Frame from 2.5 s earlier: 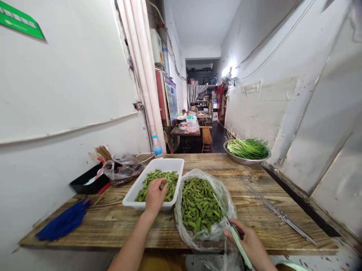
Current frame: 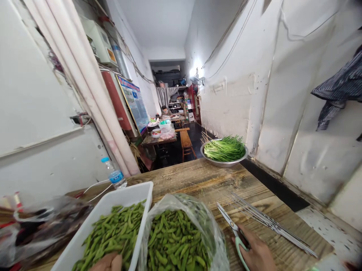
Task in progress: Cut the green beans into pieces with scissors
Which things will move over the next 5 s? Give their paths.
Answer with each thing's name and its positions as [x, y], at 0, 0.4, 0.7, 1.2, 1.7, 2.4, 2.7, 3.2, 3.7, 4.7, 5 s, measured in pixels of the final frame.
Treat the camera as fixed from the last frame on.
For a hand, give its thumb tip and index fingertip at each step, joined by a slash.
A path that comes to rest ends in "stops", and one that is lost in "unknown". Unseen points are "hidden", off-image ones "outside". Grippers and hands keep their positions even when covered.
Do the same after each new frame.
scissors with mint-green handles: [236, 232] [237, 230] [239, 233] [237, 234] [237, 231] [237, 229] [235, 226] [236, 233] [235, 258] outside outside
green bean pod: hidden hidden hidden hidden hidden hidden hidden hidden [162, 235] outside outside
right hand: [239, 238]/[235, 226] [239, 237]/[236, 225] [240, 239]/[237, 226] [242, 242]/[237, 228] [241, 240]/[238, 227] [242, 241]/[236, 228] [240, 241]/[238, 226] [238, 240]/[236, 226] [229, 266]/[229, 246] outside outside

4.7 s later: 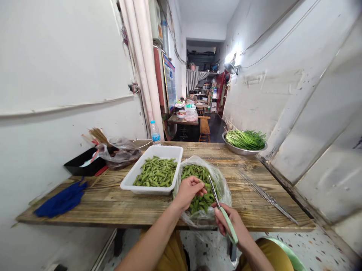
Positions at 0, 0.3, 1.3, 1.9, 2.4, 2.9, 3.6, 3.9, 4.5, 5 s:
scissors with mint-green handles: [221, 209] [222, 208] [219, 211] [219, 215] [225, 216] [225, 218] [220, 211] [219, 209] [220, 209] [220, 212]
green bean pod: [205, 185] [205, 185] [205, 189] [205, 195] hidden hidden hidden hidden hidden hidden
green bean pod: hidden hidden hidden hidden hidden [196, 174] [208, 184] [209, 187] [205, 186] [205, 186]
left hand: [207, 183]/[201, 184] [209, 184]/[204, 185] [208, 188]/[207, 190] [208, 194]/[208, 198] [184, 169]/[185, 167] [199, 174]/[198, 177] [209, 182]/[206, 181] [211, 185]/[208, 185] [208, 184]/[203, 179] [207, 185]/[204, 178]
right hand: [214, 208]/[211, 207] [216, 207]/[212, 209] [212, 213]/[211, 209] [213, 217]/[214, 222] [219, 217]/[217, 217] [218, 218]/[216, 220] [214, 210]/[211, 212] [212, 206]/[214, 216] [214, 209]/[212, 211] [214, 211]/[213, 213]

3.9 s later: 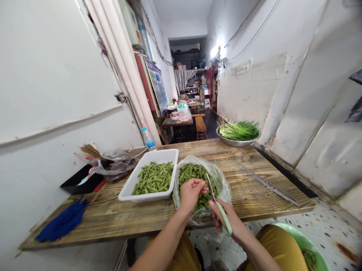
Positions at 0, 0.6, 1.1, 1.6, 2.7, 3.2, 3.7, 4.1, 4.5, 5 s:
green bean pod: hidden hidden hidden hidden hidden [202, 185] [202, 184] [197, 179] [204, 184] [164, 171]
left hand: [206, 181]/[204, 182] [203, 181]/[199, 177] [203, 183]/[200, 175] [207, 188]/[207, 188] [184, 173]/[184, 175] [204, 186]/[205, 185] [205, 187]/[205, 185] [198, 175]/[192, 178] [204, 179]/[198, 183] [167, 169]/[165, 168]
right hand: [208, 202]/[212, 211] [211, 205]/[211, 207] [211, 206]/[212, 208] [212, 211]/[211, 207] [216, 212]/[216, 207] [212, 207]/[211, 205] [212, 206]/[214, 210] [215, 202]/[212, 204] [210, 198]/[210, 206] [212, 202]/[211, 207]

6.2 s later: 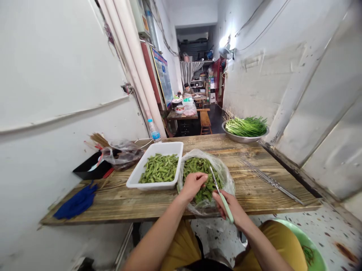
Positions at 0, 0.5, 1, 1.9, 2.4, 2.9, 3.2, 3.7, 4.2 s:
scissors with mint-green handles: [219, 193] [219, 193] [217, 193] [222, 200] [222, 199] [222, 196] [221, 193] [219, 194] [218, 195]
green bean pod: hidden hidden hidden hidden [199, 169] [207, 169] [211, 177] [204, 174] [206, 177]
left hand: [208, 176]/[210, 178] [208, 176]/[207, 179] [207, 173]/[204, 175] [194, 167]/[195, 169] [198, 172]/[200, 171] [208, 171]/[210, 166] [213, 178]/[212, 177] [204, 172]/[201, 171] [208, 174]/[206, 174]
right hand: [212, 194]/[213, 198] [214, 195]/[216, 202] [213, 193]/[214, 204] [218, 198]/[219, 213] [217, 199]/[217, 212] [217, 197]/[215, 196] [215, 196]/[214, 194] [214, 194]/[215, 202] [211, 195]/[212, 199]

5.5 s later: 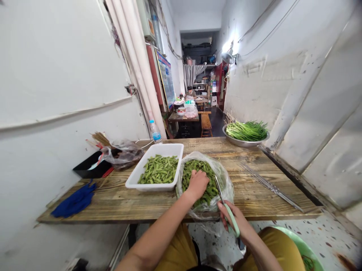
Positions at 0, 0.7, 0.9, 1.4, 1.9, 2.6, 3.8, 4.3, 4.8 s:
green bean pod: hidden [210, 183] [210, 186] [208, 184] [176, 167] hidden hidden hidden hidden
left hand: [207, 181]/[208, 186] [212, 184]/[213, 183] [213, 185]/[211, 185] [210, 181]/[208, 182] [180, 168]/[179, 165] [204, 178]/[205, 180] [208, 181]/[209, 181] [207, 178]/[203, 179] [173, 166]/[171, 159]
right hand: [219, 203]/[219, 213] [215, 202]/[214, 202] [215, 204]/[218, 207] [215, 201]/[217, 210] [216, 203]/[215, 207] [219, 201]/[221, 213] [213, 201]/[215, 205] [215, 197]/[217, 208] [218, 196]/[217, 205]

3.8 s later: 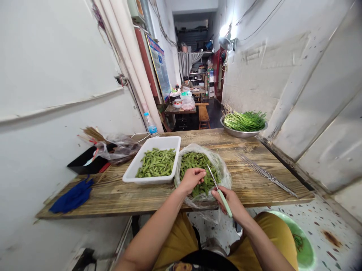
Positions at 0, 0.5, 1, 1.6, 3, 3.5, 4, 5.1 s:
left hand: [206, 172]/[207, 172] [205, 169]/[201, 170] [170, 159]/[168, 152] [196, 168]/[198, 171] [208, 171]/[204, 173] [169, 158]/[167, 153] [199, 163]/[201, 164] [207, 177]/[205, 179]
right hand: [212, 192]/[213, 195] [213, 187]/[215, 198] [216, 186]/[215, 195] [214, 191]/[215, 201] [213, 188]/[213, 197] [219, 189]/[215, 196] [219, 193]/[219, 204] [216, 193]/[219, 183]

